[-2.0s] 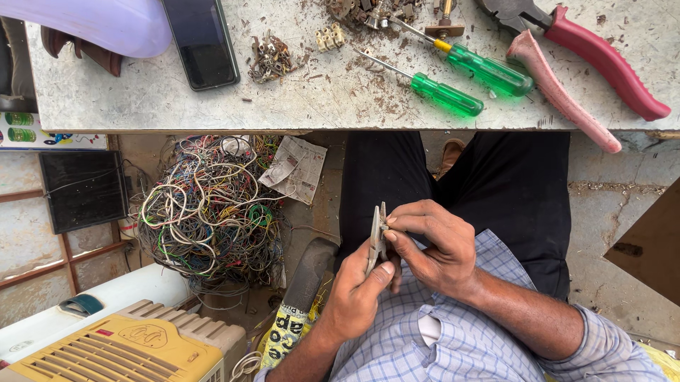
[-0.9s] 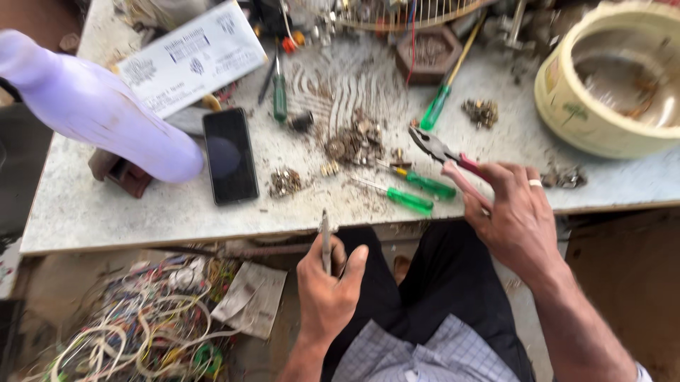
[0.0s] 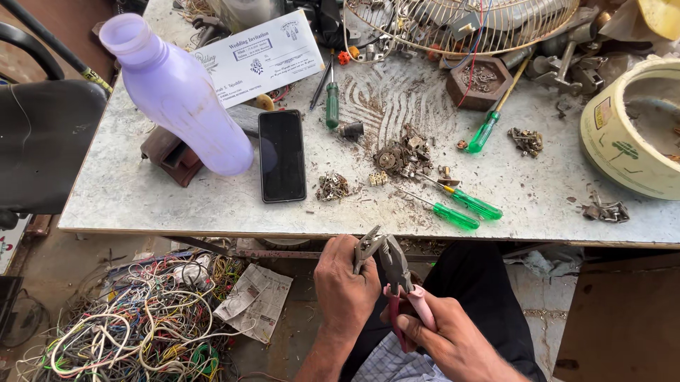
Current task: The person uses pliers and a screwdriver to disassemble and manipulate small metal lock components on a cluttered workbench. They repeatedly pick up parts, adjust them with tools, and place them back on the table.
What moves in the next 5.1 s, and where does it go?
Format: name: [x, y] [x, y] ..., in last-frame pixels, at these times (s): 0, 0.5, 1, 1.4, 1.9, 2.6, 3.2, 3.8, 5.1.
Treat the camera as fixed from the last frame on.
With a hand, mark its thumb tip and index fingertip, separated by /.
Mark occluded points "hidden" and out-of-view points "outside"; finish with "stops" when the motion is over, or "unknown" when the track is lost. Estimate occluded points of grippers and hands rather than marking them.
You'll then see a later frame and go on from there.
grey needle-nose pliers: [367, 248] [380, 261] [387, 263] [388, 262] [385, 258] [397, 263] [406, 274] [390, 267] [409, 261]
red and pink handled pliers: [402, 281] [415, 294] [415, 295] [416, 292] [419, 280] [437, 292] [452, 318] [428, 295] [495, 262]
small metal lock part: [381, 233] [395, 255] [402, 252] [397, 247] [391, 239] [406, 244] [422, 272] [393, 248] [410, 245]
left hand: [367, 250]/[360, 253] [360, 245]/[361, 249] [383, 251]/[373, 269] [388, 262]/[381, 273] [405, 259]/[395, 277] [412, 268]/[400, 279] [396, 254]/[389, 272] [402, 271]/[394, 283] [436, 306]/[417, 304]
right hand: [398, 317]/[386, 301] [417, 338]/[399, 314] [404, 334]/[409, 333] [405, 325]/[411, 325] [418, 300]/[419, 297] [434, 334]/[429, 335] [464, 369]/[441, 360] [423, 328]/[426, 321] [487, 293]/[489, 264]

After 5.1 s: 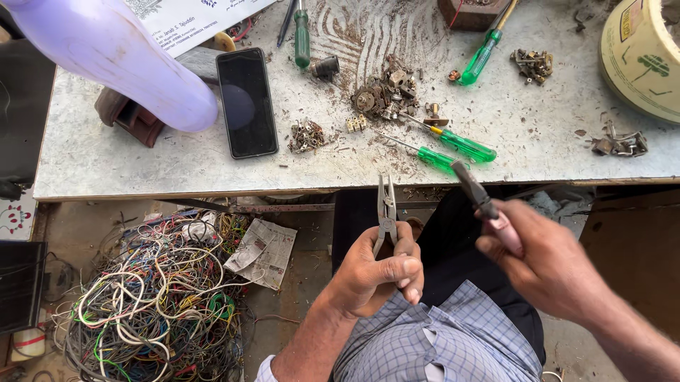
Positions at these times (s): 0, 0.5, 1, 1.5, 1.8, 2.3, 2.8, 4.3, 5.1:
grey needle-nose pliers: [387, 216] [390, 216] [391, 217] [397, 222] [395, 222] [373, 208] [253, 196] [326, 187] [361, 195]
red and pink handled pliers: [489, 210] [533, 138] [506, 130] stops
small metal lock part: [388, 199] [392, 201] [401, 205] [411, 197] [415, 195] [413, 187] [305, 134] hidden hidden
left hand: [414, 263]/[396, 261] [417, 260]/[406, 260] [393, 262]/[400, 249] [396, 261]/[427, 233] [395, 262]/[428, 230] [371, 245]/[396, 224] [279, 226]/[285, 188] [337, 204]/[350, 205] [371, 212]/[378, 207]
right hand: [477, 244]/[483, 213] [514, 167]/[552, 136] [470, 175]/[486, 142] [423, 196]/[421, 189] [424, 199]/[419, 189] [423, 186]/[417, 181] [307, 137]/[306, 128] [453, 120]/[454, 113] [424, 170]/[411, 161]

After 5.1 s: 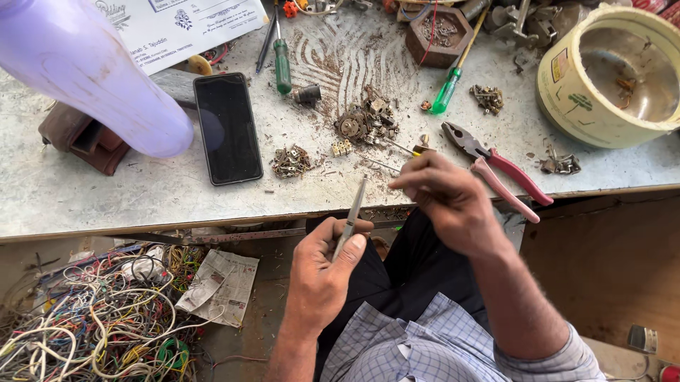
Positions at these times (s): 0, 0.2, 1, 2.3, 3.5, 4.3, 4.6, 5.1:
grey needle-nose pliers: [351, 221] [364, 224] [368, 226] [388, 231] [379, 232] [374, 231] [359, 225] [347, 232]
red and pink handled pliers: [483, 157] [483, 157] [483, 157] [483, 157] [483, 157] [488, 152] [498, 154] [442, 267]
small brass lock part: [391, 186] [395, 204] [394, 209] [405, 202] [392, 215] [384, 215] [371, 209] [358, 216]
left hand: [362, 237]/[367, 232] [373, 242]/[377, 238] [378, 244]/[381, 243] [395, 251]/[400, 253] [392, 243]/[397, 252] [398, 252]/[379, 267] [390, 240]/[360, 259] [373, 231]/[344, 248]
right hand: [408, 194]/[398, 187] [402, 207]/[398, 190] [408, 211]/[397, 201] [403, 219]/[408, 211] [397, 224]/[401, 214] [478, 184]/[497, 151] [491, 177]/[517, 151] [413, 286]/[407, 281]

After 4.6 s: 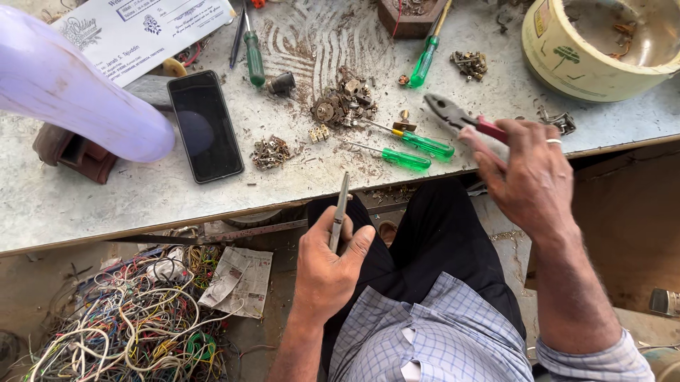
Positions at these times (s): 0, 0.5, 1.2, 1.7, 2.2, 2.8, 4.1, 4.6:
grey needle-nose pliers: [339, 215] [329, 223] [338, 221] [334, 220] [322, 219] [319, 213] [311, 223] [309, 224]
red and pink handled pliers: [474, 126] [418, 251] [387, 254] [389, 259] [374, 261] [369, 253] [367, 258] [361, 258]
small brass lock part: [350, 197] [338, 206] [351, 209] [349, 211] [333, 207] [326, 199] [317, 209] [314, 211]
left hand: [371, 227]/[344, 248] [354, 219]/[327, 239] [345, 220]/[326, 235] [328, 212]/[319, 234] [323, 214]/[316, 229] [327, 215]/[318, 225] [318, 220]/[313, 235] [316, 218]/[316, 237]
right hand: [478, 151]/[502, 120] [403, 271]/[400, 266] [384, 283]/[369, 277] [387, 285]/[371, 286] [378, 318]/[372, 308] [370, 297]/[351, 278] [367, 305]/[348, 289] [357, 305]/[347, 283]

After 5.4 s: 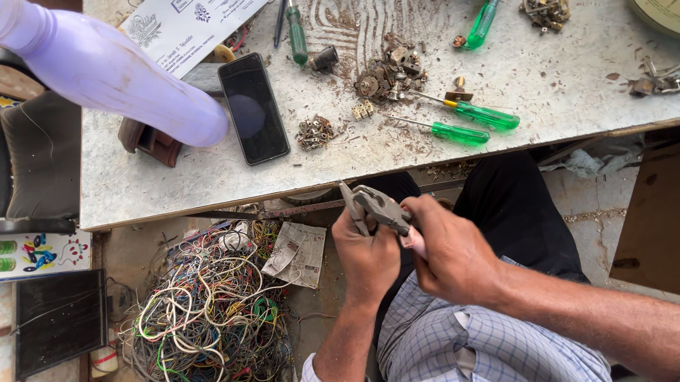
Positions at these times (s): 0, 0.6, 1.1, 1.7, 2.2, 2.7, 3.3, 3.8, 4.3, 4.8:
grey needle-nose pliers: [354, 210] [384, 209] [384, 215] [375, 235] [377, 267] [378, 271] [379, 269] [369, 258] [370, 236] [363, 229]
red and pink handled pliers: [406, 227] [448, 217] [448, 255] [439, 276] [435, 306] [434, 310] [431, 306] [421, 282] [418, 238] [420, 259]
small brass lock part: [352, 195] [387, 198] [394, 207] hidden hidden hidden hidden hidden hidden hidden
left hand: [395, 210]/[393, 212] [424, 210]/[400, 235] [392, 199]/[377, 220] [360, 196]/[359, 225] [357, 203]/[358, 241] [356, 207]/[359, 239] [359, 209]/[363, 243] [378, 211]/[376, 244] [412, 223]/[408, 237] [410, 225]/[395, 247]
right hand: [408, 240]/[402, 211] [447, 255]/[447, 236] [451, 291]/[442, 294] [446, 322]/[448, 320] [445, 362]/[406, 316] [459, 354]/[414, 311] [441, 355]/[439, 344] [421, 305]/[428, 297] [427, 255]/[417, 225] [427, 284]/[407, 259]

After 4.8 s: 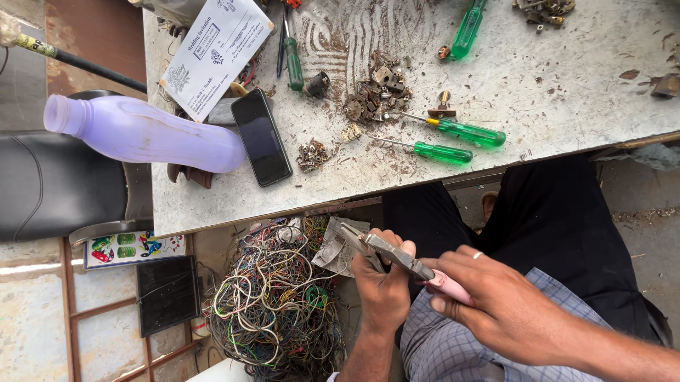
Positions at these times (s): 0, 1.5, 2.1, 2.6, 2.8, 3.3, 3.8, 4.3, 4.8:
grey needle-nose pliers: [364, 247] [402, 247] [403, 245] [394, 249] [385, 249] [377, 257] [372, 264] [367, 269] [369, 269]
red and pink handled pliers: [427, 275] [444, 204] [449, 206] [445, 201] [437, 234] [424, 277] [423, 294] [424, 299] [427, 303]
small brass lock part: hidden [400, 226] [401, 228] [395, 232] [384, 234] [380, 249] [379, 263] [376, 268] [378, 269]
left hand: [413, 243]/[397, 264] [423, 251]/[421, 215] [421, 250]/[425, 223] [424, 250]/[406, 267] [409, 235]/[393, 261] [383, 235]/[377, 256] [367, 235]/[368, 259] [363, 236]/[364, 262] [361, 238]/[364, 262]
right hand: [430, 303]/[416, 273] [407, 232]/[417, 220] [410, 235]/[416, 215] [421, 228]/[421, 212] [426, 259]/[429, 250] [425, 303]/[422, 296] [416, 320]/[420, 317] [423, 329]/[422, 318] [430, 343]/[431, 330]

